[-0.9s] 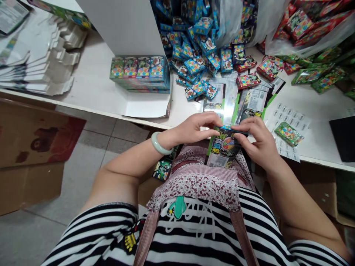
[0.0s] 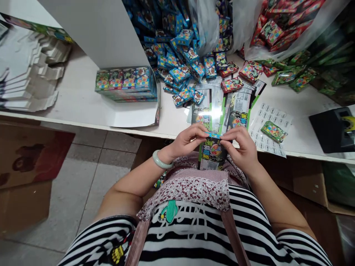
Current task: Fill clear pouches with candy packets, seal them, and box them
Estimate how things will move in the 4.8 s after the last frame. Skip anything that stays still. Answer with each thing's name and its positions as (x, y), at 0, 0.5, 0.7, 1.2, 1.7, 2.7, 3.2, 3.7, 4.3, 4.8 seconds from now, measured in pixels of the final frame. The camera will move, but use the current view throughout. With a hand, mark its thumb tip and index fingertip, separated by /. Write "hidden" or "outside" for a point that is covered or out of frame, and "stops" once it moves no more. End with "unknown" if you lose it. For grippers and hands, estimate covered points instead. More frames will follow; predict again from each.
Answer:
clear pouch with black and green print: (211, 153) (217, 151) (217, 151) (221, 147) (220, 146) (220, 148) (217, 148) (218, 146) (124, 68) (119, 73)
left hand: (206, 140)/(208, 139) (217, 136)/(217, 135) (219, 135)/(219, 135) (228, 131)/(223, 129) (225, 125)/(221, 125) (220, 129)/(222, 129) (222, 128)/(220, 128) (221, 131)/(218, 123) (118, 97)/(113, 83) (143, 90)/(142, 79)
right hand: (223, 140)/(221, 140) (229, 139)/(228, 130) (232, 138)/(230, 137) (258, 123)/(254, 117) (284, 115)/(281, 113) (224, 129)/(230, 130) (217, 125)/(227, 127) (217, 127)/(226, 124) (233, 113)/(232, 111) (218, 118)/(217, 118)

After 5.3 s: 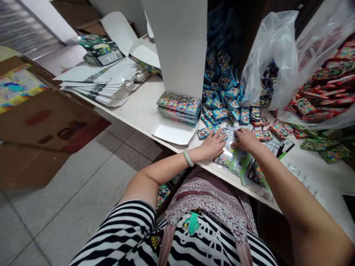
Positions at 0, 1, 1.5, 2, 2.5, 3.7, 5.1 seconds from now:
clear pouch with black and green print: (227, 150) (232, 150) (238, 150) (238, 159) (240, 160) (246, 153) (239, 191)
left hand: (224, 150)/(226, 144) (225, 159)/(224, 148) (229, 149)/(225, 140) (237, 150)/(234, 147) (239, 140)/(236, 143) (239, 149)/(246, 144) (241, 181)/(245, 162)
right hand: (232, 143)/(234, 134) (234, 152)/(244, 140) (246, 146)/(249, 145) (255, 153)/(259, 146) (253, 144)/(261, 147) (270, 168)/(286, 149) (256, 185)/(260, 172)

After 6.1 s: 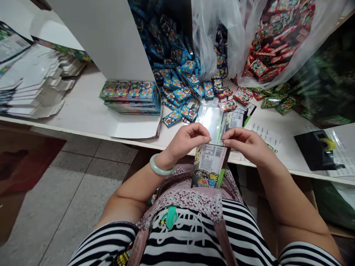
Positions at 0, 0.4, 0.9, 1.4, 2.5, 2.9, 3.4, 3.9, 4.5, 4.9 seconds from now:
clear pouch with black and green print: (209, 166) (208, 167) (208, 164) (212, 161) (210, 163) (209, 163) (203, 128) (201, 131) (204, 131) (200, 127)
green candy packet: hidden hidden hidden hidden hidden hidden hidden (280, 110) (250, 117) (229, 128)
left hand: (211, 138)/(206, 140) (208, 147)/(207, 145) (204, 137)/(204, 138) (209, 135)/(208, 136) (216, 140)/(210, 139) (212, 141)/(214, 136) (188, 129)/(181, 121) (184, 133)/(178, 127) (204, 140)/(207, 121) (199, 140)/(198, 115)
right hand: (220, 142)/(223, 140) (225, 149)/(224, 150) (265, 128)/(261, 126) (270, 132)/(267, 132) (212, 138)/(218, 137) (214, 139)/(215, 137) unknown

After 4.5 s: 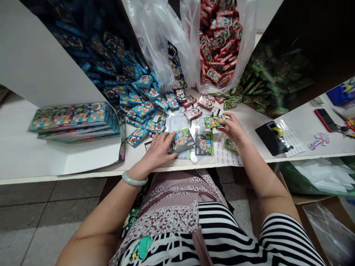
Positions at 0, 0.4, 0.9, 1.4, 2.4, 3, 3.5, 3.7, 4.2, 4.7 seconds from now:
clear pouch with black and green print: (175, 143) (168, 141) (166, 145) (174, 152) (167, 146) (169, 144) (168, 146) (169, 148) (173, 151) (166, 147)
green candy packet: (214, 122) (198, 136) (204, 130) (197, 148) hidden hidden hidden hidden hidden hidden
red candy packet: (193, 114) (193, 114) (193, 114) (193, 114) (193, 113) (198, 128) (199, 132) (197, 144) (196, 146) hidden
left hand: (177, 152)/(176, 132) (170, 154)/(162, 129) (167, 158)/(163, 133) (171, 165)/(172, 140) (170, 160)/(164, 135) (171, 159)/(166, 134) (171, 160)/(166, 136) (170, 163)/(165, 137) (173, 167)/(171, 140) (170, 162)/(164, 138)
right hand: (220, 120)/(224, 115) (201, 141)/(207, 139) (200, 138)/(198, 118) (198, 160)/(186, 143) (196, 118)/(192, 107) (202, 127)/(201, 129) (200, 141)/(193, 127) (197, 152)/(187, 136) (191, 159)/(182, 134) (194, 115)/(193, 112)

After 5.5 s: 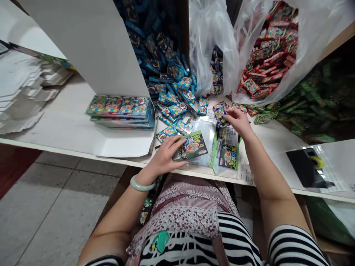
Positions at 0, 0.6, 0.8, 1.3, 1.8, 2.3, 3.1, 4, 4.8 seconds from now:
clear pouch with black and green print: (186, 148) (195, 153) (197, 153) (197, 159) (198, 162) (199, 158) (187, 166) (199, 160) (198, 161)
purple candy packet: (221, 113) (224, 142) (224, 142) (227, 161) (230, 165) hidden hidden hidden hidden
blue candy packet: (183, 128) (183, 128) (183, 128) (183, 128) (183, 128) (183, 128) (184, 125) (221, 158) hidden
left hand: (188, 162)/(187, 138) (194, 167)/(197, 145) (196, 169)/(199, 145) (194, 174)/(200, 150) (194, 178)/(202, 153) (198, 173)/(201, 148) (184, 185)/(186, 157) (194, 174)/(198, 152) (203, 173)/(198, 146)
right hand: (224, 115)/(226, 112) (227, 152)/(227, 132) (222, 150)/(219, 134) (227, 169)/(217, 151) (230, 172)/(218, 155) (218, 158)/(215, 154) (182, 126)/(184, 122) (216, 153)/(214, 143) (211, 156)/(209, 142)

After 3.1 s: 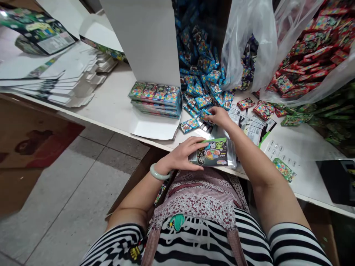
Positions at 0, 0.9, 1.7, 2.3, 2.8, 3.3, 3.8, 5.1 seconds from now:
clear pouch with black and green print: (209, 153) (220, 150) (220, 150) (230, 173) (229, 176) (230, 176) (231, 180) (229, 174)
blue candy packet: (206, 117) (243, 151) hidden hidden hidden hidden hidden hidden
left hand: (203, 170)/(210, 144) (213, 163)/(221, 141) (224, 162)/(222, 135) (226, 168)/(228, 144) (226, 160)/(228, 153) (233, 153)/(231, 153) (237, 154)/(230, 155) (233, 153)/(229, 149)
right hand: (204, 118)/(207, 114) (240, 146)/(237, 136) (234, 148)/(233, 134) (246, 163)/(251, 153) (247, 160)/(244, 157) (244, 161)/(248, 161) (245, 160)/(247, 162) (259, 156)/(257, 145)

